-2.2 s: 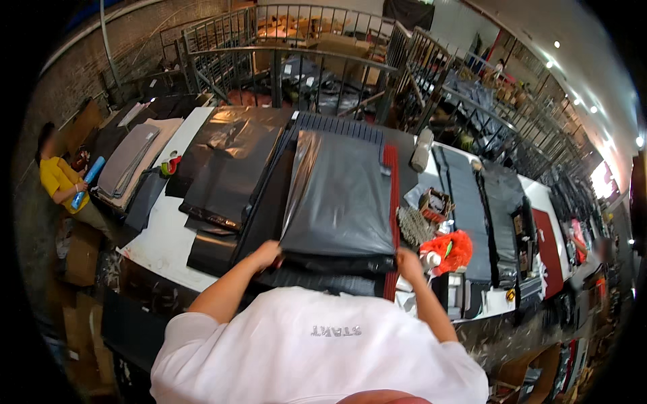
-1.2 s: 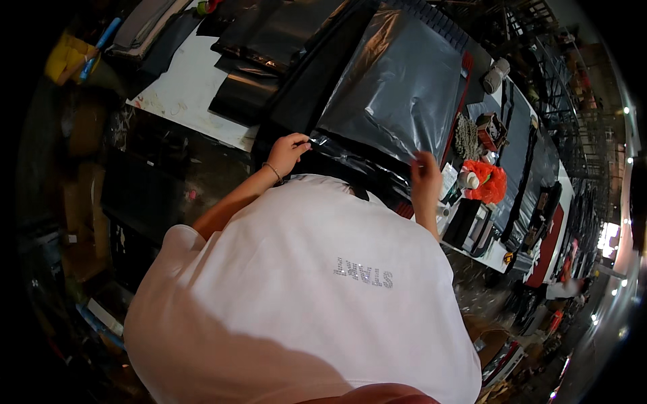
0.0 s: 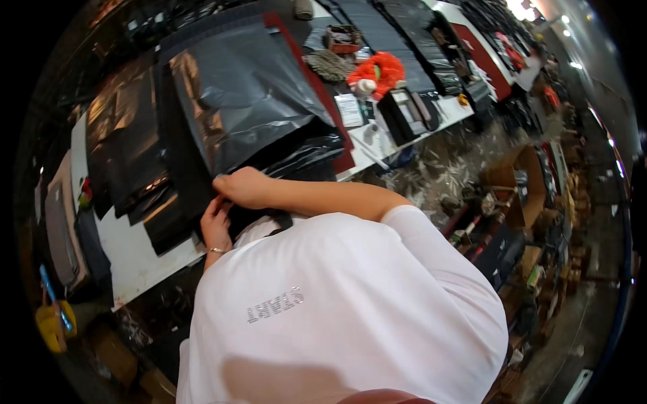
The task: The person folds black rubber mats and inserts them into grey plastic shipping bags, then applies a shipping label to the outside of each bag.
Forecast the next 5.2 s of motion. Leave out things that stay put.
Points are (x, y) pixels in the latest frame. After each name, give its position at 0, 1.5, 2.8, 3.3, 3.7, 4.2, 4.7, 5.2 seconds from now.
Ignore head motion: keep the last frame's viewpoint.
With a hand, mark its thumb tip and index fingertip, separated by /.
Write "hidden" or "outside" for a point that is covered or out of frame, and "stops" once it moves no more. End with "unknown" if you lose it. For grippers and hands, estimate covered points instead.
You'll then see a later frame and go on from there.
grey plastic shipping bag: (253, 101) (268, 75) (308, 48) stops
white shipping label: (349, 110) (349, 110) (349, 110) (353, 110) (350, 114) (300, 94) stops
left hand: (229, 202)/(227, 191) (220, 186)/(227, 167) (249, 172)/(246, 145) (262, 155)/(263, 131) (276, 153)/(283, 136) (276, 98)/(287, 97) (298, 121)/(289, 89) (301, 123)/(293, 91)
right hand: (227, 194)/(229, 187) (338, 135)/(322, 128) (354, 129)/(352, 112) (353, 136)/(351, 130) (350, 136)/(351, 135) (307, 131)/(302, 119) (316, 120)/(317, 120) (315, 124)/(318, 124)

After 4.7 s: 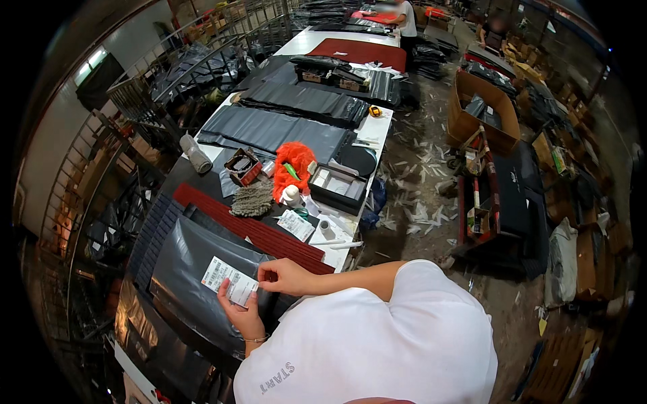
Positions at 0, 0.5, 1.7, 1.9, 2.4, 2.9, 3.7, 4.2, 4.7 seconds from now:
grey plastic shipping bag: (192, 271) (192, 271) (192, 271) (192, 271) (207, 288) (203, 283) (178, 9) hidden hidden
white shipping label: (229, 281) (233, 282) (180, 292) (198, 289) (241, 284) (237, 286) (165, 53) hidden hidden
black rubber mat: hidden hidden hidden hidden hidden hidden (193, 300) (193, 300) (213, 298)
left hand: (254, 295)/(227, 280) (256, 296)/(230, 281) (178, 314)/(172, 308) (221, 299)/(205, 285) (208, 288)/(186, 290) (180, 272)/(169, 272) (252, 262)/(237, 237) (296, 326)/(265, 305) (249, 332)/(245, 333)
right hand: (262, 287)/(264, 283) (265, 289)/(268, 286) (356, 256)/(360, 251) (348, 262)/(353, 257) (335, 265)/(334, 256) (286, 264)/(272, 243) (166, 39)/(159, 15) (253, 292)/(233, 289) (298, 258)/(295, 264)

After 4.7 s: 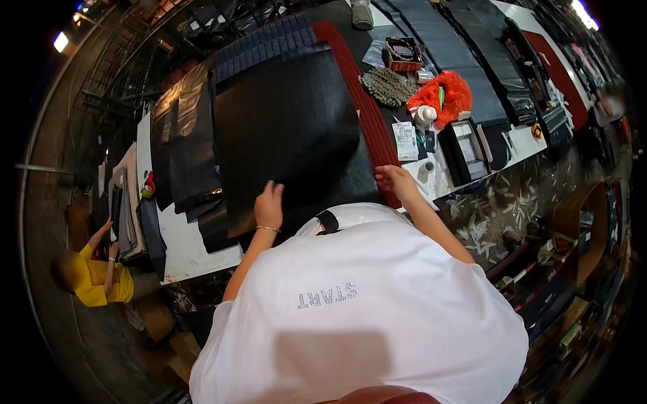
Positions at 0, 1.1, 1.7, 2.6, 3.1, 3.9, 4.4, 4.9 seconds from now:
black rubber mat: (290, 141) (298, 133) (287, 140) (227, 168) (266, 159) (212, 166) (260, 114) (263, 115)
left hand: (283, 189)/(277, 185) (298, 213)/(297, 200) (306, 217)/(305, 199) (266, 186)/(260, 164) (312, 213)/(303, 181) (227, 172)/(223, 158) (209, 197)/(210, 190) (165, 149)/(167, 149)
right hand: (384, 168)/(376, 170) (472, 168)/(470, 163) (472, 143)/(473, 140) (322, 152)/(315, 137) (327, 129)/(320, 110) (356, 182)/(360, 156) (351, 191)/(364, 169) (351, 191)/(365, 167)

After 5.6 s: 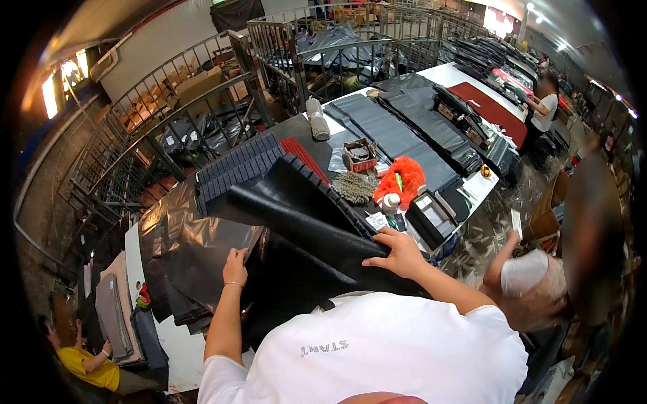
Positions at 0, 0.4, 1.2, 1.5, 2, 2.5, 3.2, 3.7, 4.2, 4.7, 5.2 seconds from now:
black rubber mat: (303, 227) (297, 284) (317, 287) (328, 268) (291, 301) (275, 295) (279, 269) hidden hidden hidden hidden
grey plastic shipping bag: (212, 252) (227, 243) (281, 226) (286, 219) (250, 229) (247, 221) (256, 216) (284, 237) (291, 240) stops
left hand: (241, 262)/(246, 250) (220, 257)/(225, 250) (254, 287)/(242, 255) (287, 284)/(286, 283) (237, 294)/(240, 291) (234, 288)/(239, 288) (259, 282)/(262, 281) (263, 310)/(265, 312) (271, 323)/(272, 326) (274, 322)/(276, 318) (276, 328)/(275, 333)
right hand: (366, 264)/(375, 240) (354, 285)/(355, 262) (354, 283)/(364, 264) (328, 255)/(341, 238) (318, 257)/(314, 243) (295, 240)/(290, 237) (310, 244)/(308, 245) (357, 263)/(364, 265) (298, 305)/(291, 296) (272, 323)/(271, 317) (337, 307)/(339, 306)

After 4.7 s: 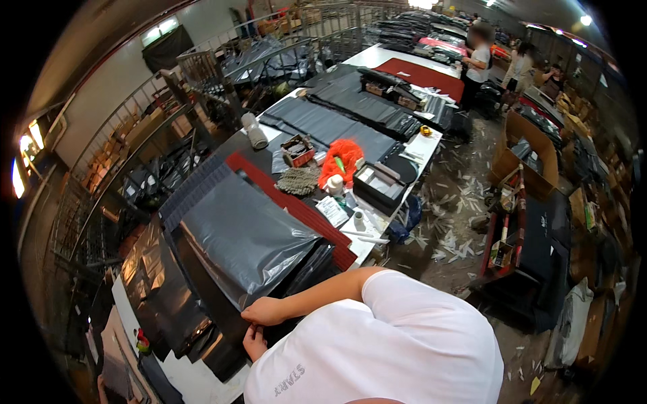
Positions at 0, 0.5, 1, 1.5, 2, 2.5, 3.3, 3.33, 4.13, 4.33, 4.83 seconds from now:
white shipping label: (333, 211) (333, 211) (333, 211) (333, 211) (333, 211) (330, 209) (307, 217) (297, 223) (252, 256) (253, 256) (281, 277)
left hand: (259, 325)/(259, 321) (262, 331)/(262, 336) (243, 320)/(237, 296) (245, 306)/(243, 303) (242, 295)/(236, 284) (269, 303)/(260, 283) (262, 275)/(261, 261) (259, 271)/(261, 258) (268, 277)/(254, 261) (266, 277)/(256, 263) (264, 273)/(268, 273)
right hand: (255, 325)/(252, 319) (312, 295)/(314, 294) (380, 237)/(363, 223) (319, 233)/(321, 235) (291, 261)/(278, 251) (339, 232)/(332, 218) (319, 218)/(315, 216) (311, 225)/(306, 223) (285, 265)/(286, 266) (285, 265)/(287, 266) (290, 273)/(292, 268)

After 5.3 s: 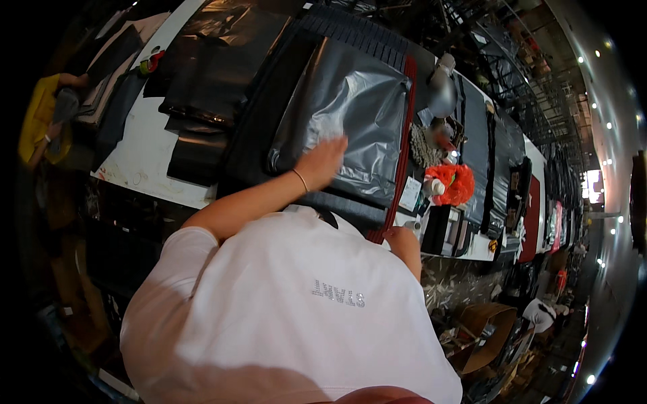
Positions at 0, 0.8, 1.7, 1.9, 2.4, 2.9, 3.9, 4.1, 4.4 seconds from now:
grey plastic shipping bag: (346, 119) (366, 116) hidden (595, 61) hidden hidden hidden hidden hidden
white shipping label: (326, 128) (350, 153) (575, 56) (572, 45) hidden hidden hidden hidden hidden
black rubber mat: hidden (385, 132) (385, 132) (385, 132) (385, 132) (390, 160) (374, 144) (364, 140) (356, 140)
left hand: (340, 168)/(344, 142) (348, 92)/(339, 84) (403, 188)/(427, 177) (310, 206)/(325, 179) (288, 210)/(312, 184) (290, 182)/(304, 166) (291, 195)/(306, 176) stops
right hand: (385, 235)/(387, 235) (379, 193)/(396, 178) (561, 68)/(555, 72) (445, 15)/outside (346, 194)/(344, 172) (418, 232)/(419, 228) (444, 240)/(443, 241) (456, 222)/(461, 218) (369, 180)/(380, 159)

